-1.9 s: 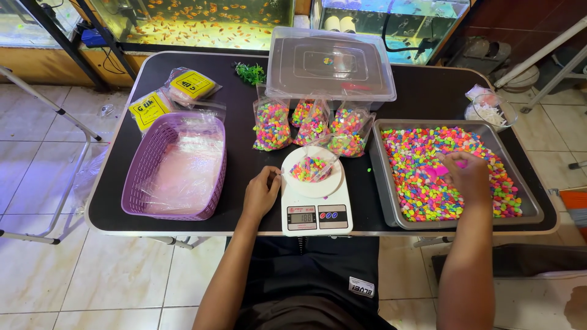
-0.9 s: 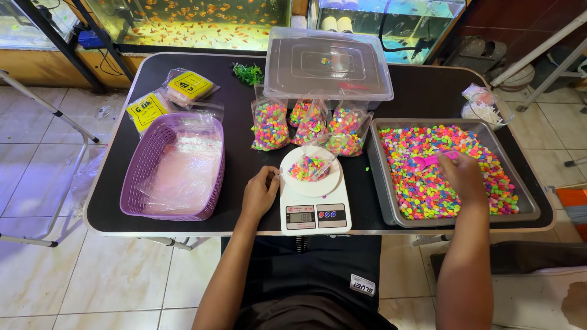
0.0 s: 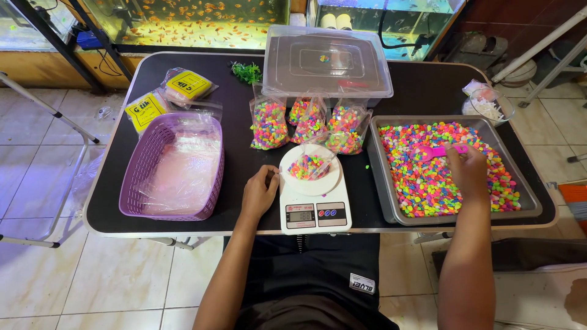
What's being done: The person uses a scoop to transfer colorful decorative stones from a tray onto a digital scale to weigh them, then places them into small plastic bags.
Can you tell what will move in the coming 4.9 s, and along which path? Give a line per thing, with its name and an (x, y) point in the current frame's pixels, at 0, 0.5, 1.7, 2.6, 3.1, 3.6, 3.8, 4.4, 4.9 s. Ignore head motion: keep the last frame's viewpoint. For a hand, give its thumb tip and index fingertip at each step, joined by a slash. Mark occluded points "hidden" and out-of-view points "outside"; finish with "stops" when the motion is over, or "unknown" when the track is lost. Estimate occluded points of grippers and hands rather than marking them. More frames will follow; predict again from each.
pink plastic scoop: (441, 151) (449, 146) (335, 144) (333, 146) (420, 138) (434, 160) (447, 164) (436, 163) (433, 165)
right hand: (448, 146)/(451, 163) (460, 141)/(463, 160) (342, 137)/(340, 141) (340, 144)/(340, 145) (433, 133)/(427, 144) (447, 153)/(446, 170) (461, 156)/(459, 172) (438, 156)/(436, 165) (440, 159)/(436, 172)

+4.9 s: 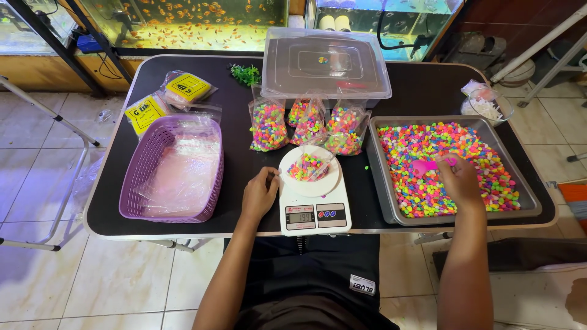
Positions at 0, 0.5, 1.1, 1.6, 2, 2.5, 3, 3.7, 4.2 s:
pink plastic scoop: (432, 165) (432, 166) (425, 164) (419, 162) (422, 165) (417, 165) (415, 165) (418, 165) (433, 155)
right hand: (439, 159)/(435, 172) (444, 162)/(441, 175) (434, 163)/(429, 178) (428, 162)/(420, 170) (431, 163)/(423, 169) (429, 166)/(419, 168) (426, 167)/(419, 169) (433, 163)/(425, 168) (446, 154)/(444, 169)

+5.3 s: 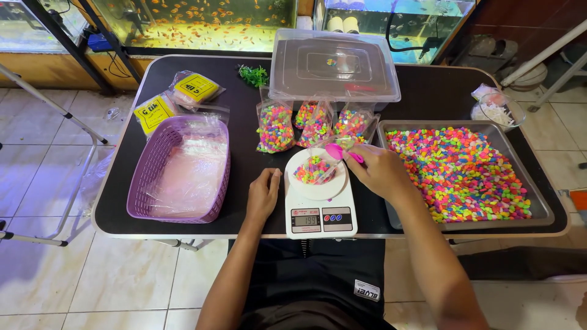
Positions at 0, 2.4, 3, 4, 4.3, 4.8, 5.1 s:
pink plastic scoop: (345, 154) (433, 170) (435, 175) stops
left hand: (276, 173)/(280, 176) (261, 75)/(260, 81) unknown
right hand: (347, 157)/(352, 161) (438, 168)/(442, 188) (441, 172)/(442, 191) (438, 171)/(439, 190) (438, 169)/(441, 173) (439, 173)/(440, 191) (438, 172)/(434, 173)

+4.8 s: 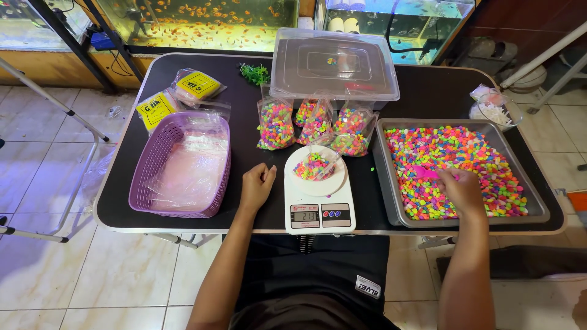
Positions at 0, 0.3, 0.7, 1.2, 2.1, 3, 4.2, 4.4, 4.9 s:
pink plastic scoop: (433, 175) (433, 171) (431, 174) (433, 173) (447, 163) (424, 153) (343, 146) (370, 141) (441, 151)
right hand: (438, 170)/(439, 188) (437, 169)/(434, 169) (434, 169)/(437, 187) (439, 170)/(435, 172) (458, 165)/(456, 178) (436, 154)/(435, 162) (347, 145)/(350, 147) (376, 140)/(378, 143) (446, 139)/(454, 157)

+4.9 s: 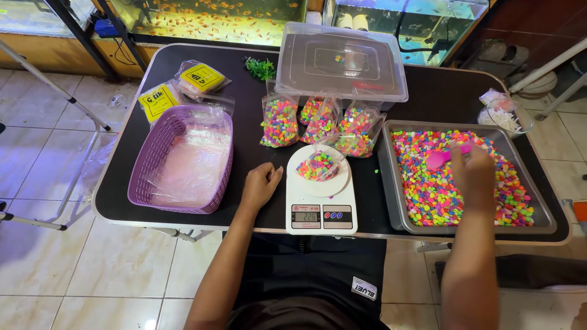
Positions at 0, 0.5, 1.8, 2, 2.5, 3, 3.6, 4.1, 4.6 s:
pink plastic scoop: (448, 157) (440, 165) (427, 157) (429, 161) (432, 162) (430, 164) stops
right hand: (454, 145)/(460, 164) (445, 153)/(447, 171) (435, 157)/(430, 152) (435, 157)/(431, 155) (442, 157)/(440, 157) (443, 159)/(440, 161) (437, 159)/(433, 171) (441, 164)/(435, 167) (443, 164)/(437, 172)

